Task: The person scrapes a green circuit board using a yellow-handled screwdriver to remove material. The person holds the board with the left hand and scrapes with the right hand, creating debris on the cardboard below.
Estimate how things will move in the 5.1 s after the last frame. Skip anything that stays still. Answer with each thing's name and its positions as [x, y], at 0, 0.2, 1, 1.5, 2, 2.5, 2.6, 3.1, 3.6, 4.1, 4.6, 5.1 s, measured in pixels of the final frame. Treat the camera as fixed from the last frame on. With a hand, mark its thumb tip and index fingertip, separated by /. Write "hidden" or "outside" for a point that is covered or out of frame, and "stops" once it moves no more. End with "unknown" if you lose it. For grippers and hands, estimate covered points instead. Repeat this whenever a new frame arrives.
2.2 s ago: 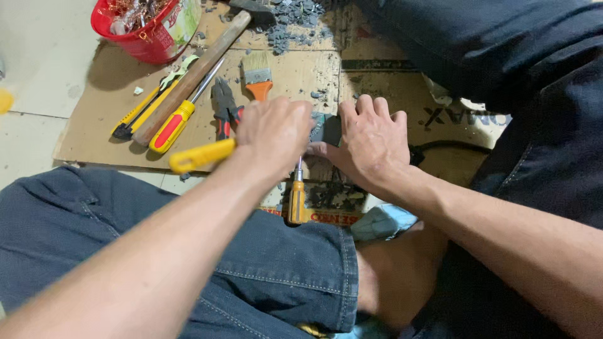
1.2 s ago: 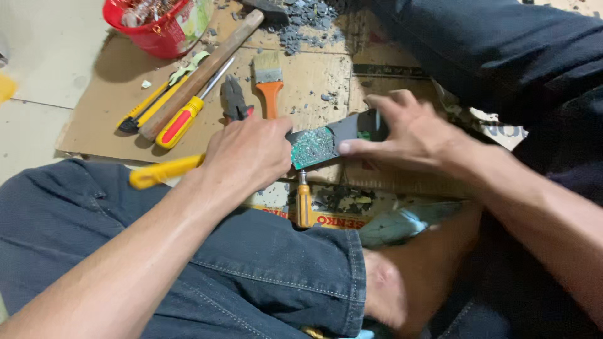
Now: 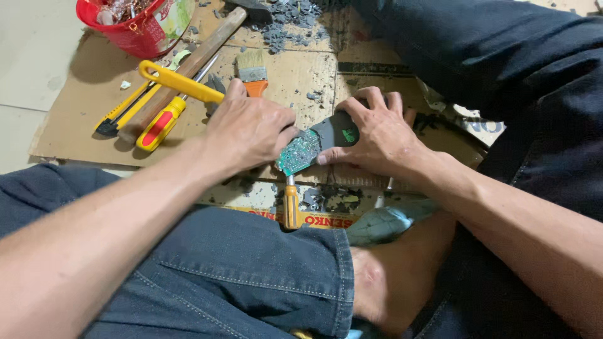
yellow-handled scraper: [190, 87] [195, 67] [184, 89] [177, 116] [199, 160] [187, 142] [205, 149] [196, 179] [181, 190] [187, 203] [176, 187] [184, 183]
green circuit board with gray casing: [318, 144] [315, 144] [315, 144] [315, 143] [323, 132] [319, 134] [326, 131] [318, 132] [312, 134] [309, 132] [311, 125] [310, 123]
left hand: [293, 128]/[280, 141] [292, 123]/[278, 132] [292, 129]/[276, 142] [284, 136]/[275, 146] [282, 122]/[290, 131] [275, 123]/[275, 130] [291, 124]/[297, 134] [281, 142]/[281, 144] [277, 160]/[278, 167] [276, 163]/[274, 184] [281, 134]/[264, 154] [273, 139]/[274, 152]
right hand: [315, 162]/[340, 114] [316, 163]/[339, 116] [317, 164]/[339, 115] [312, 164]/[339, 116] [310, 153]/[349, 118] [307, 154]/[351, 114] [312, 155]/[351, 119] [307, 150]/[352, 117] [305, 151]/[350, 119] [303, 149]/[354, 116] [315, 155]/[343, 118] [315, 152]/[341, 119]

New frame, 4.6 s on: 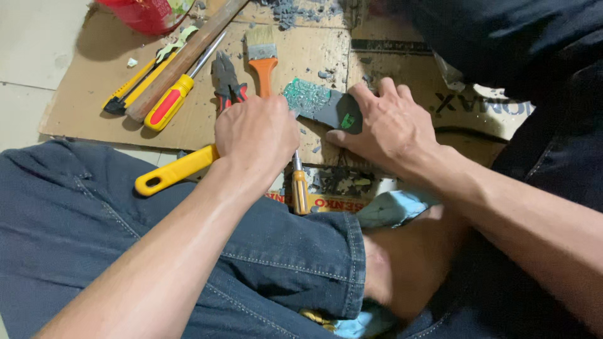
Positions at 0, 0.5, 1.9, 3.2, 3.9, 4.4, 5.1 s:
yellow-handled scraper: [186, 167] [193, 163] [179, 88] [197, 159] [196, 156] [199, 160] [204, 163]
green circuit board with gray casing: [323, 105] [322, 102] [326, 107] [322, 91] stops
left hand: [292, 114]/[274, 135] [284, 119]/[284, 133] [290, 110]/[273, 120] [300, 109]/[297, 123] stops
right hand: [327, 136]/[357, 98] [327, 133]/[355, 100] [326, 142]/[351, 101] [322, 115]/[355, 100] [320, 115]/[354, 101] [322, 120]/[352, 100] [323, 120]/[354, 97]

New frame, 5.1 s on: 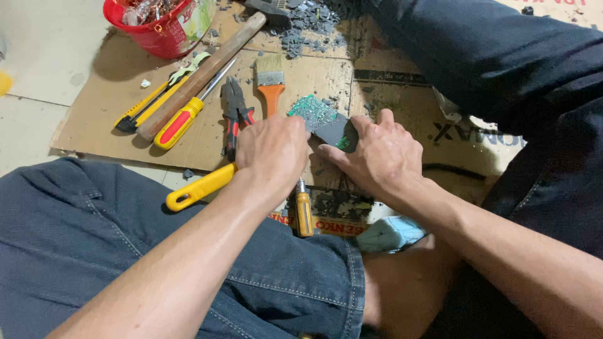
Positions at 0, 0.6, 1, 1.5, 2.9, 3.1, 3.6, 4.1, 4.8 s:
yellow-handled scraper: [207, 185] [208, 192] [205, 197] [204, 195] [214, 211] [208, 210] [196, 193] [201, 187] [210, 186]
left hand: [302, 141]/[295, 150] [300, 143]/[294, 150] [301, 137]/[293, 151] [302, 128]/[290, 141] [312, 145]/[305, 156] [292, 144]/[284, 150] [293, 139]/[285, 147] [295, 146]/[288, 152] [303, 138]/[294, 146]

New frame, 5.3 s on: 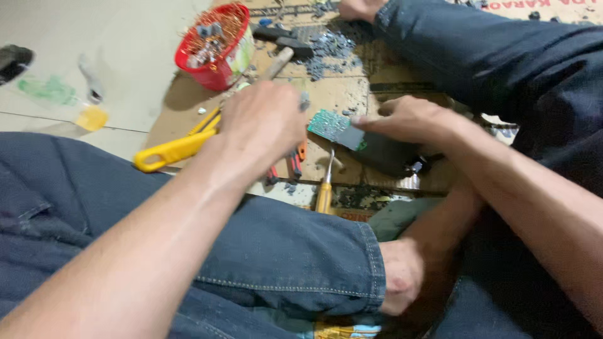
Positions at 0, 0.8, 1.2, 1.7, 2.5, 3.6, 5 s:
yellow-handled scraper: [183, 148] [219, 131] [219, 227] [215, 241] [244, 193] [237, 208] [242, 199]
green circuit board with gray casing: [341, 132] [375, 130] [341, 129] [336, 136] [336, 135] [337, 145] [339, 143]
left hand: [300, 125]/[286, 127] [332, 147]/[358, 140] [313, 164]/[328, 161] [309, 173]/[309, 179] [316, 150]/[322, 152] [315, 163]/[311, 171] [307, 157]/[311, 157]
right hand: [354, 118]/[380, 110] [358, 144]/[373, 130] [348, 156]/[366, 122] [346, 161]/[357, 126] [336, 151]/[358, 130] [346, 162]/[354, 135] [340, 157]/[348, 132]

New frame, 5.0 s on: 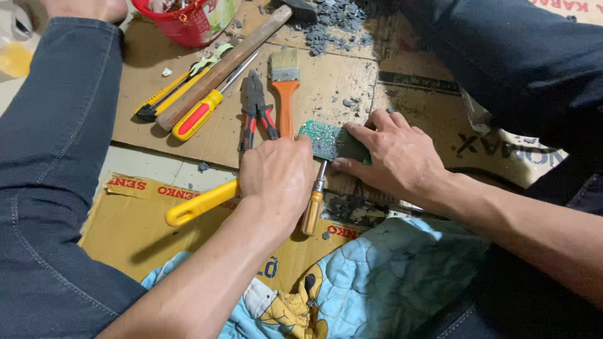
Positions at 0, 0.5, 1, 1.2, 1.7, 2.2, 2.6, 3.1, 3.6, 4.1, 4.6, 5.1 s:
yellow-handled scraper: [209, 200] [201, 168] [198, 195] [197, 206] [214, 220] [218, 228] [238, 237] [238, 231] [222, 224] [225, 225] [204, 221] [228, 217]
left hand: [295, 157]/[298, 155] [296, 155]/[296, 158] [307, 159]/[302, 166] [307, 162]/[303, 171] [312, 172]/[307, 178] [317, 166]/[308, 173] [320, 158]/[315, 166] [328, 159]/[320, 166] [317, 172]/[313, 176] [320, 168]/[315, 174] [302, 165]/[294, 175] [326, 162]/[317, 172]

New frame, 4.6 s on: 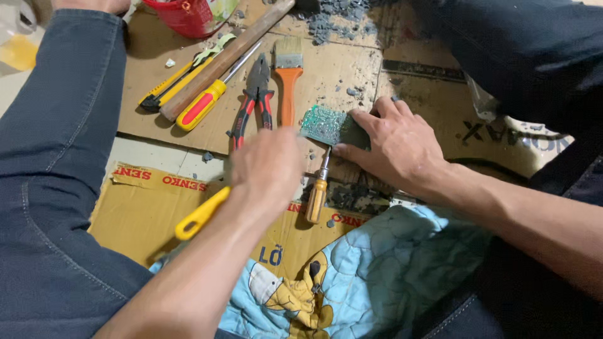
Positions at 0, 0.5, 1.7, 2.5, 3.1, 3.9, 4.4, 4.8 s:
yellow-handled scraper: [207, 209] [231, 205] [222, 203] [229, 183] [230, 197] [223, 210] [222, 212] [225, 214]
green circuit board with gray casing: [334, 128] [336, 126] [334, 125] [346, 134] [344, 131] stops
left hand: [304, 152]/[297, 164] [328, 150]/[319, 161] [323, 154]/[314, 162] [330, 146]/[324, 150] [332, 150]/[324, 152] [316, 149]/[308, 162] [318, 146]/[307, 158] [324, 153]/[312, 163]
right hand: [336, 145]/[354, 118] [340, 148]/[355, 120] [336, 147]/[354, 117] [352, 174]/[365, 118] stops

